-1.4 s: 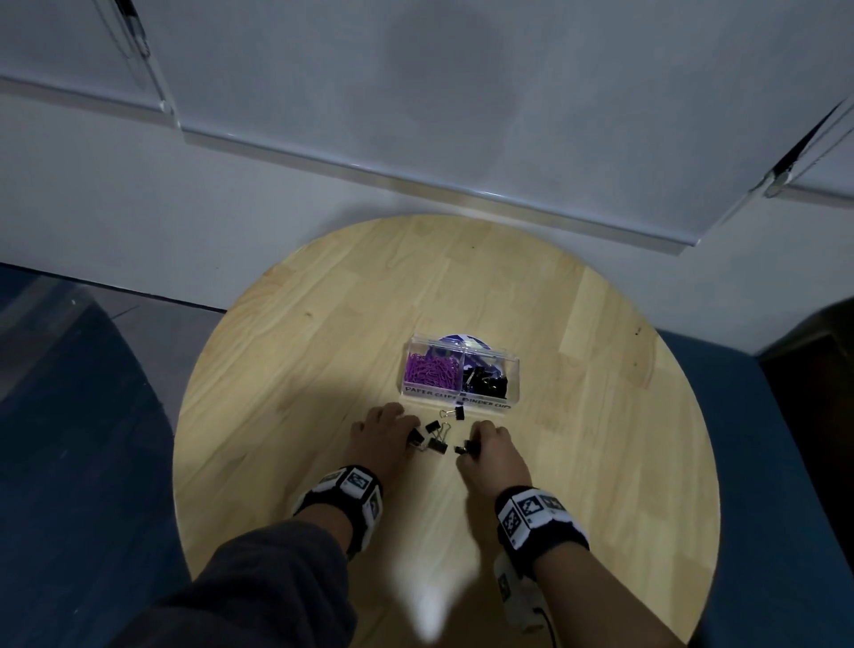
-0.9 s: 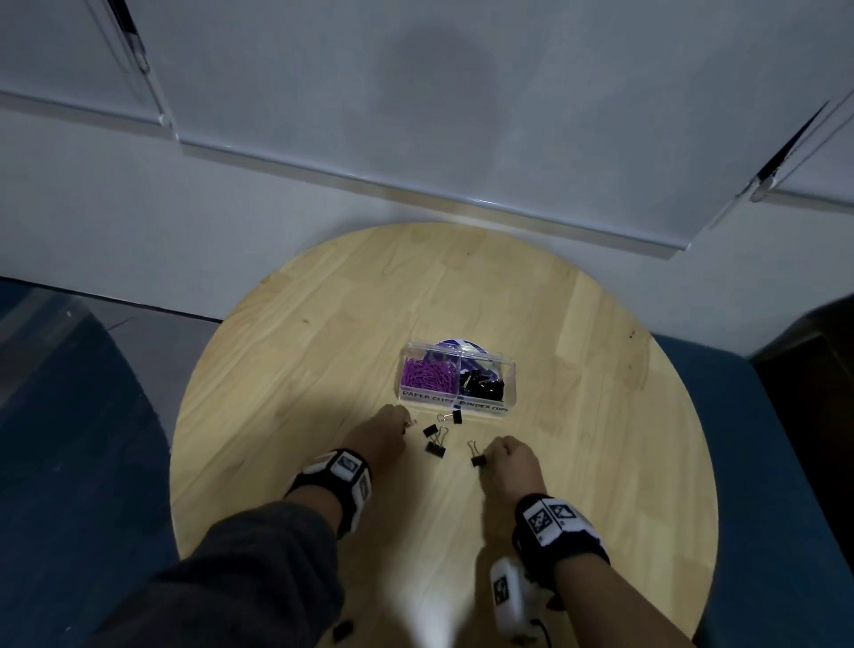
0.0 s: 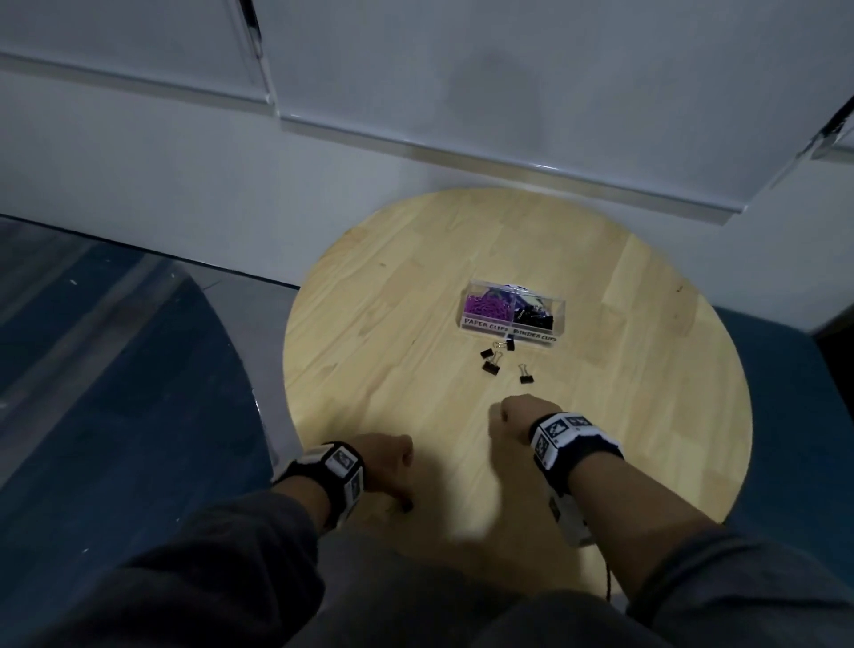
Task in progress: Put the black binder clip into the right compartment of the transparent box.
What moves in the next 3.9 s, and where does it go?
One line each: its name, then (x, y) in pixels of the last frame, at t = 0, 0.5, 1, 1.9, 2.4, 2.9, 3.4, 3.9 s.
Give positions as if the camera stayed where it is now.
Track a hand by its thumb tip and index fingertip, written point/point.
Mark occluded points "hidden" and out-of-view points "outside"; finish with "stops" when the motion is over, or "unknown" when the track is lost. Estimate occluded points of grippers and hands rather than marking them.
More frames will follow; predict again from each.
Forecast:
left hand: (413, 496)/(400, 463) (417, 467)/(405, 457) (476, 354)/(473, 342) (483, 348)/(479, 338) (510, 371)/(497, 355) (493, 339)/(498, 328) (531, 287)/(536, 290) (537, 321)/(547, 312)
right hand: (508, 422)/(510, 428) (513, 419)/(513, 423) (509, 375)/(523, 362) (498, 358)/(514, 348) (589, 350)/(584, 365) (527, 282)/(521, 286) (536, 333)/(550, 287) (533, 334)/(549, 292)

